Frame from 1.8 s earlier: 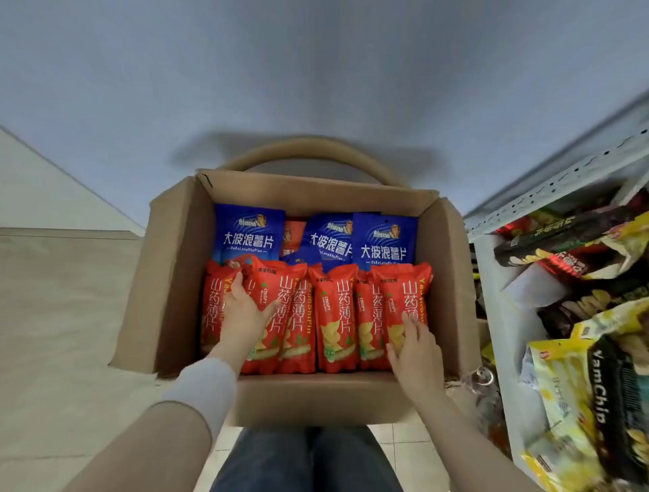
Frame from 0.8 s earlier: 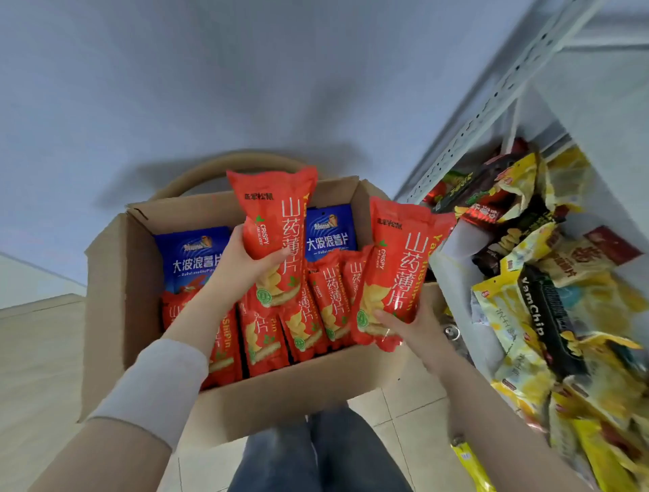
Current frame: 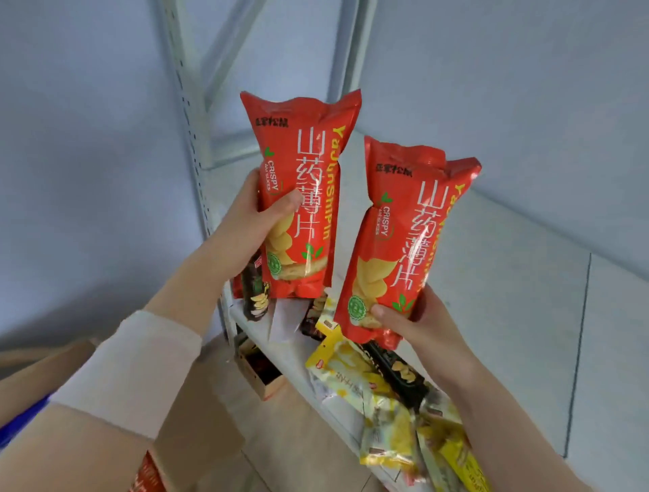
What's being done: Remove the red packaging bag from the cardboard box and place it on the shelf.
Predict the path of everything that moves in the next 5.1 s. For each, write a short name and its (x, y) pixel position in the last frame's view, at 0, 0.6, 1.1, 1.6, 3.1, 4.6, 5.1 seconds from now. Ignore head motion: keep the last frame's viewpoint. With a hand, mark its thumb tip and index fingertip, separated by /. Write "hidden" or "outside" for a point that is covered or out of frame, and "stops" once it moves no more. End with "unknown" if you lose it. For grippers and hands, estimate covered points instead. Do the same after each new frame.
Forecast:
red yam chip bag: (300, 195) (366, 105) (380, 94) (380, 96) hidden hidden hidden
red yam chip bag: (404, 241) (428, 136) (426, 119) (424, 122) hidden hidden hidden
left hand: (305, 194)/(289, 169) (370, 106)/(362, 98) (377, 99)/(374, 89) (377, 102)/(375, 90) outside outside outside
right hand: (366, 311)/(381, 276) (394, 170)/(418, 158) (393, 146)/(417, 136) (394, 150)/(420, 139) (91, 374)/(85, 328) outside outside

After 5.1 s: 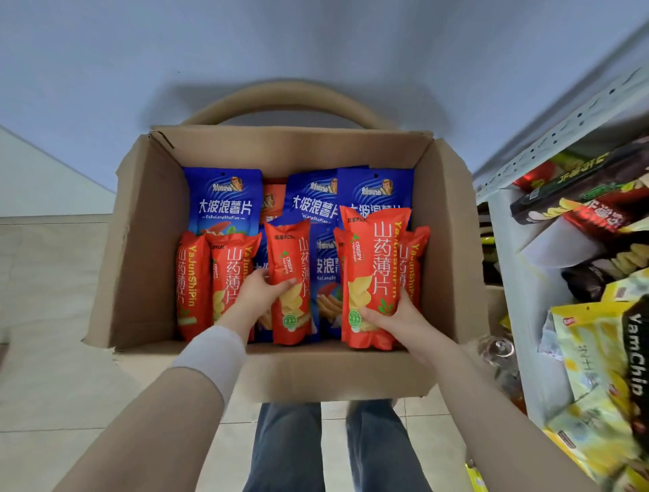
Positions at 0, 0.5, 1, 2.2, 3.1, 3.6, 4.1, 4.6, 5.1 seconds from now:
red yam chip bag: (289, 282) (553, 109) outside outside outside stops
red yam chip bag: (372, 277) outside hidden outside outside stops
red yam chip bag: (233, 276) (233, 276) (233, 276) (233, 276) (233, 276) (233, 276) (233, 276) (258, 281) (248, 246)
red yam chip bag: (370, 272) (370, 272) (370, 272) (370, 272) (370, 272) (370, 272) (370, 272) (364, 274) (378, 257)
left hand: (296, 277)/(274, 268) (532, 116)/(515, 94) unknown
right hand: (355, 308)/(381, 280) outside outside outside outside (475, 187)/(496, 136) (355, 291)/(385, 264) (347, 307)/(389, 279) (348, 297)/(389, 269)

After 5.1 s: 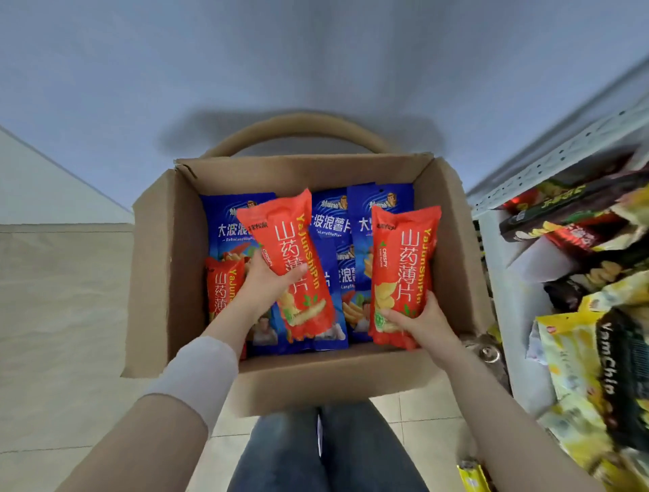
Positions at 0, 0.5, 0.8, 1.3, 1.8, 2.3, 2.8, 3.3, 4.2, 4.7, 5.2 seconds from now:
red yam chip bag: (291, 266) outside outside outside outside outside outside stops
red yam chip bag: (402, 276) outside outside outside outside outside outside stops
red yam chip bag: (224, 294) hidden hidden hidden hidden hidden hidden hidden (228, 302) (244, 295) (289, 200)
red yam chip bag: (417, 279) (417, 279) (417, 279) (417, 279) (417, 279) (417, 279) (417, 279) (417, 279) (414, 275) (395, 285) (431, 271)
left hand: (309, 265)/(280, 244) outside outside outside outside outside outside (497, 227)/(508, 182) (240, 310)/(201, 301) (264, 304)/(227, 297) (290, 205)/(283, 185)
right hand: (377, 312)/(406, 286) outside outside outside outside outside outside (577, 266)/(609, 214) (392, 301)/(433, 283) (382, 308)/(412, 292) (414, 299)/(430, 275)

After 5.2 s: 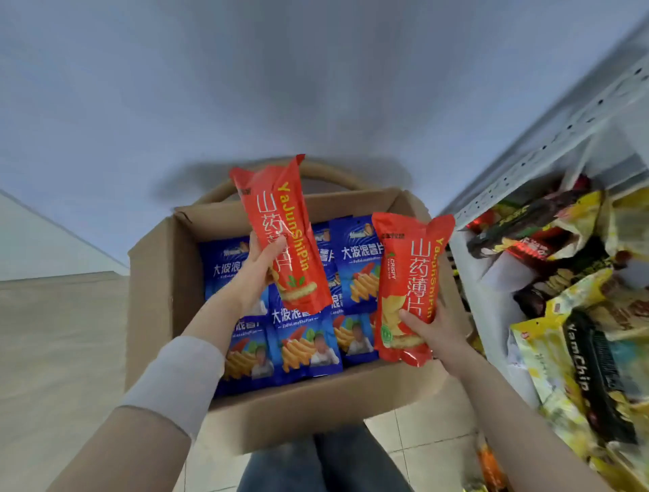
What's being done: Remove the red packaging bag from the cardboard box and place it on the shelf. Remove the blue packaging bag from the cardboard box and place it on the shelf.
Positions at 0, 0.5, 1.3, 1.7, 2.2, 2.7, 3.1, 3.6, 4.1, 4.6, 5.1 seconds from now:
red yam chip bag: (283, 235) outside outside outside outside outside stops
red yam chip bag: (410, 287) outside outside outside outside outside stops
blue wavy chip bag: (229, 269) (229, 269) (229, 269) (229, 269) (229, 269) (229, 269) (229, 269) (229, 269) (240, 275) (248, 272) (249, 270)
blue wavy chip bag: (302, 335) (302, 335) (302, 335) (302, 335) (302, 335) (302, 335) (302, 335) (302, 335) (303, 329) (324, 319) (336, 308)
left hand: (289, 240)/(277, 223) outside outside outside outside outside (444, 245)/(443, 208) (258, 335)/(241, 307) (245, 296)/(209, 308) (246, 277)/(213, 284) (243, 279)/(233, 276)
right hand: (397, 312)/(409, 290) outside outside outside outside outside (521, 274)/(536, 229) (337, 334)/(339, 304) (308, 334)/(332, 320) (327, 330)/(334, 324) (339, 325)/(348, 318)

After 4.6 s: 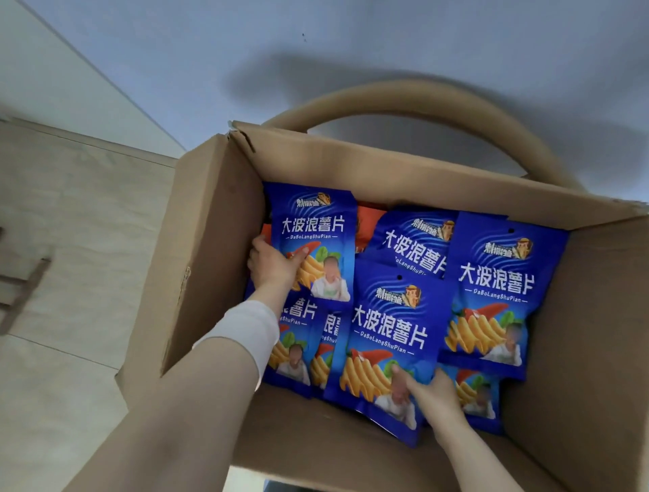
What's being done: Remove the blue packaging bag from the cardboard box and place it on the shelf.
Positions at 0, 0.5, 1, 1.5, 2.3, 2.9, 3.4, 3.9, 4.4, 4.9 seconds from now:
blue wavy chip bag: (312, 241) (311, 253) (599, 464) hidden hidden hidden hidden hidden hidden hidden
blue wavy chip bag: (390, 347) (417, 357) outside hidden hidden hidden hidden hidden hidden hidden
left hand: (307, 249)/(265, 239) (298, 266)/(287, 252) outside/(550, 458) unknown
right hand: (389, 370)/(402, 367) (414, 390)/(430, 383) outside unknown

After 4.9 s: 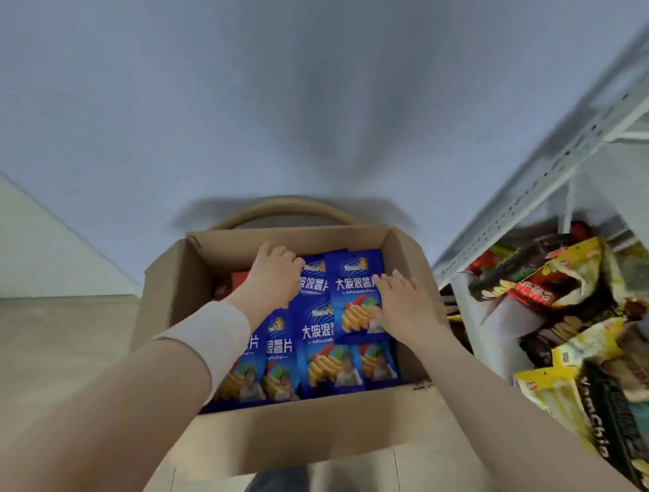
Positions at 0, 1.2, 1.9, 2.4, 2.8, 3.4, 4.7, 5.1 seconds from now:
blue wavy chip bag: (241, 367) (243, 364) (249, 319) (481, 204) outside outside outside outside
blue wavy chip bag: (357, 294) (338, 306) (352, 308) (605, 377) outside outside outside outside
left hand: (301, 280)/(302, 259) (247, 357)/(208, 364) (244, 325)/(234, 315) (438, 219)/(432, 202) outside outside outside outside
right hand: (370, 297)/(373, 268) (336, 322)/(364, 305) (340, 324)/(351, 320) (563, 411)/(584, 412) outside outside outside outside

